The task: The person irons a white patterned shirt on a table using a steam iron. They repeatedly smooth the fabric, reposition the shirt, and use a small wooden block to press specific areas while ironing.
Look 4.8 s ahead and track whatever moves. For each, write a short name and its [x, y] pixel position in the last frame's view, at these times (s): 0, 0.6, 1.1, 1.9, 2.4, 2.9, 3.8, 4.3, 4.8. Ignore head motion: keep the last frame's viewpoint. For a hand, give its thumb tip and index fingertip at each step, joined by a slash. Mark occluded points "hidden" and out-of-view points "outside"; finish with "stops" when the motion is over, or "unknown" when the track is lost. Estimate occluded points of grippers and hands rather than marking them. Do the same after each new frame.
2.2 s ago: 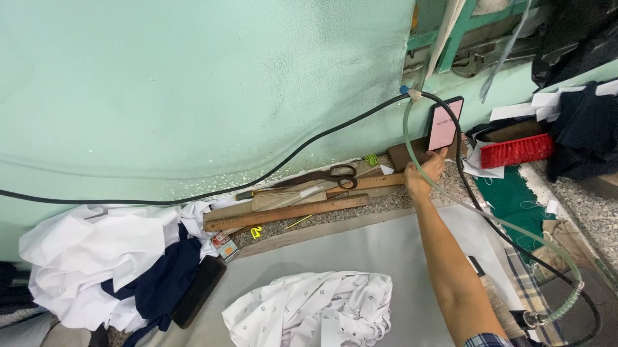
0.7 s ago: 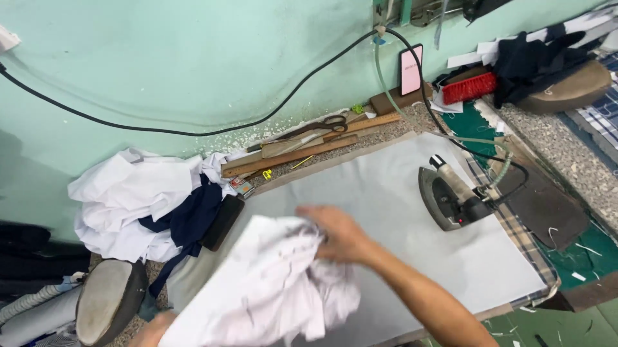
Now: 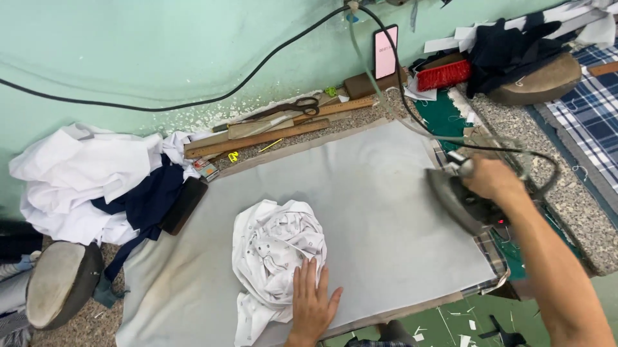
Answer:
white patterned shirt: [278, 260] [283, 254] [273, 265] [278, 260] [218, 254] [271, 201] [339, 210] [311, 214] [213, 241]
steam iron: [465, 198] [504, 193] [498, 193] stops
oval pressing cushion (tailor's ham): [63, 284] [63, 284] [63, 284] [63, 284] [63, 284] [63, 284] [53, 283] [94, 306] [326, 294]
left hand: [342, 287]/[326, 267] [333, 291]/[298, 271] [204, 294]/[186, 316] [244, 284]/[245, 285] [71, 262]/[73, 259] [235, 304]/[219, 316] [37, 303]/[61, 313] [32, 345]/[49, 344] [284, 267]/[281, 257]
right hand: [465, 177]/[470, 178] [493, 177]/[514, 152] [322, 282]/[324, 263] [469, 171]/[472, 161] [284, 197]/[263, 190] [362, 158]/[366, 137] [366, 237]/[353, 225] [343, 204]/[323, 197] [126, 236]/[124, 229]

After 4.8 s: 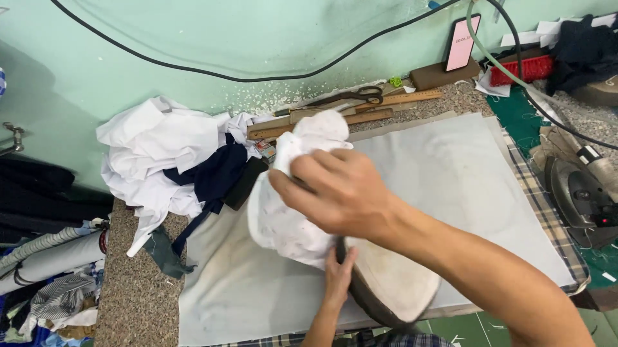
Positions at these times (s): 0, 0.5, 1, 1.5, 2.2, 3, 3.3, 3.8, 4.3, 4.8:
white patterned shirt: [295, 212] [323, 230] [312, 219] [305, 228] [278, 174] [303, 200] [287, 194] [308, 230] [295, 237] [292, 237]
oval pressing cushion (tailor's ham): [389, 280] [368, 288] [367, 267] [394, 257] [394, 257] [383, 262] [393, 250] stops
left hand: [353, 247]/[346, 239] [288, 298]/[256, 302] [262, 280]/[253, 286] [274, 308]/[270, 301] [225, 256]/[215, 258] [278, 273]/[267, 284] [258, 267]/[251, 274] [261, 320]/[259, 320] [231, 342]/[211, 308] [361, 299]/[359, 298]
right hand: [280, 180]/[276, 174] [410, 271]/[415, 270] [393, 261]/[408, 257] [385, 225]/[356, 218] [438, 147]/[434, 148] [393, 246]/[403, 225] [393, 195]/[377, 187] [411, 293]/[411, 276] [395, 241]/[393, 235] [365, 238]/[368, 238]

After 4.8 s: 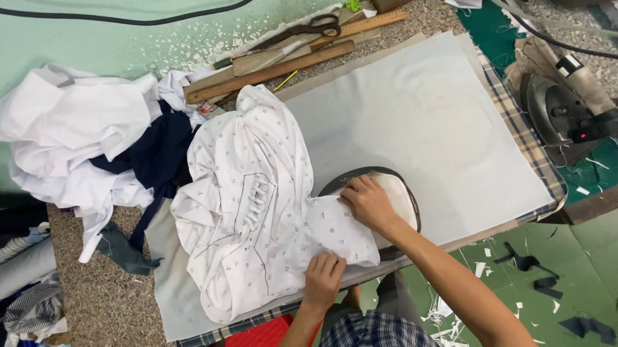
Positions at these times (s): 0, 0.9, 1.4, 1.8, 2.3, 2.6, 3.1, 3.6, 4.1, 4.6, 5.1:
steam iron: [562, 111] [562, 111] [562, 111] [562, 111] [562, 111] [555, 117] [421, 145] [381, 147] [458, 193] [418, 147] [436, 161]
left hand: [345, 261]/[343, 260] [348, 225]/[332, 219] [321, 206]/[319, 203] [357, 229]/[345, 202] [373, 232]/[353, 203] [388, 228]/[361, 206] [393, 223]/[364, 200] [393, 226]/[364, 203] [373, 244]/[350, 216] [393, 222]/[364, 200] [376, 228]/[354, 206]
right hand: [341, 197]/[345, 196] [364, 220]/[366, 216] [377, 201]/[377, 198] [361, 233]/[360, 208] [509, 112]/[501, 107] [550, 95]/[572, 87] [415, 129]/[417, 131] [354, 129]/[374, 125] [437, 182]/[461, 174] [394, 137]/[418, 127] [420, 144]/[428, 133]

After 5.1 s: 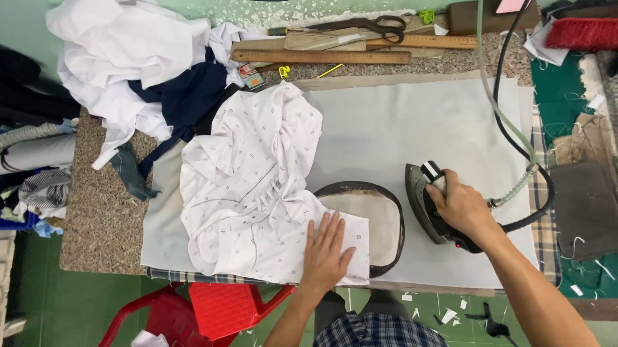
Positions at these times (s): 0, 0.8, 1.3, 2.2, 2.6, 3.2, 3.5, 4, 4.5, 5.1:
steam iron: [439, 207] [351, 230] [340, 229] [335, 229] [338, 235] [339, 232] [335, 244] stops
dark wooden pressing block: [218, 106] [218, 106] [218, 106] [221, 108] [225, 115] [167, 118] [178, 240] [216, 291] [220, 288] [224, 285]
left hand: [354, 247]/[343, 219] [317, 202]/[312, 197] [318, 204]/[311, 197] [218, 126]/[218, 127] [226, 137]/[210, 120] [156, 124]/[164, 125] [168, 246]/[210, 237] [210, 296]/[248, 299] [215, 288]/[248, 292] [219, 285]/[252, 292]
right hand: [430, 186]/[444, 177] [338, 217]/[358, 223] [333, 207]/[350, 220] [334, 202]/[359, 199] [331, 207]/[348, 223] [334, 203]/[349, 218] [335, 206]/[349, 228] [329, 209]/[345, 228] stops

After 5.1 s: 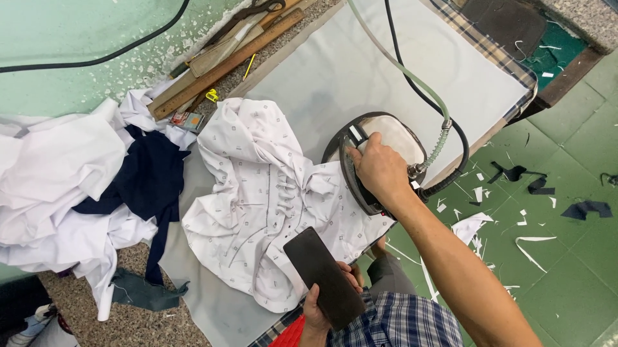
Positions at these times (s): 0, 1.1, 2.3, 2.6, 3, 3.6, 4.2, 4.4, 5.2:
steam iron: [373, 173] [372, 150] [376, 139] [380, 128] [393, 118] [480, 87] [449, 74] [455, 74] [455, 74]
dark wooden pressing block: [323, 279] [325, 263] [312, 245] [317, 237] [357, 243] [357, 82] [341, 69] stops
left hand: [319, 284]/[348, 270] [319, 271]/[346, 256] [305, 256]/[331, 238] [311, 251]/[328, 224] [348, 259]/[343, 229] [370, 92]/[355, 70] [314, 175]/[302, 163] [314, 189]/[303, 176] [326, 167]/[313, 162]
right hand: [348, 147]/[372, 153] [350, 122]/[373, 127] [349, 117]/[374, 119] [354, 114]/[374, 108] [373, 114]/[388, 99] [468, 76]/[480, 61] [429, 53]/[446, 26] [412, 119]/[415, 102] [398, 128]/[397, 120]

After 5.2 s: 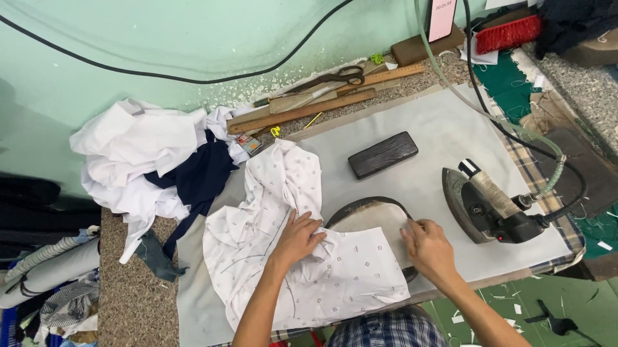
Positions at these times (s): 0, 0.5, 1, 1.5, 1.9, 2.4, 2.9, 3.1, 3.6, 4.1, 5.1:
white patterned shirt: [285, 243] [282, 238] [284, 224] [278, 229] [278, 231] [275, 229] [278, 231] [280, 228] [277, 230] [277, 230] [269, 234]
steam iron: [485, 205] [485, 205] [485, 205] [485, 205] [485, 205] [485, 205] [480, 208] [448, 226] [401, 222] [402, 222] [341, 244]
oval pressing cushion (tailor's ham): [375, 231] [372, 230] [383, 240] [366, 261] [356, 253] [357, 248] [356, 247] [356, 247] [356, 247] [355, 247] [342, 250]
left hand: [327, 233]/[322, 222] [320, 232]/[317, 229] [318, 256]/[303, 236] [308, 282]/[297, 261] [273, 292]/[271, 278] [272, 308]/[276, 291] [349, 261]/[323, 236] [359, 264]/[334, 237] [370, 286]/[353, 255] [397, 281]/[372, 251] [337, 280]/[315, 247]
right hand: [404, 231]/[410, 222] [367, 232]/[370, 226] [404, 220]/[412, 228] [388, 264]/[385, 261] [366, 277]/[370, 277] [355, 295]/[345, 261] [468, 194]/[489, 195] [437, 215]/[456, 212] [386, 207]/[400, 201] [387, 208]/[397, 194] [325, 230]/[342, 227]

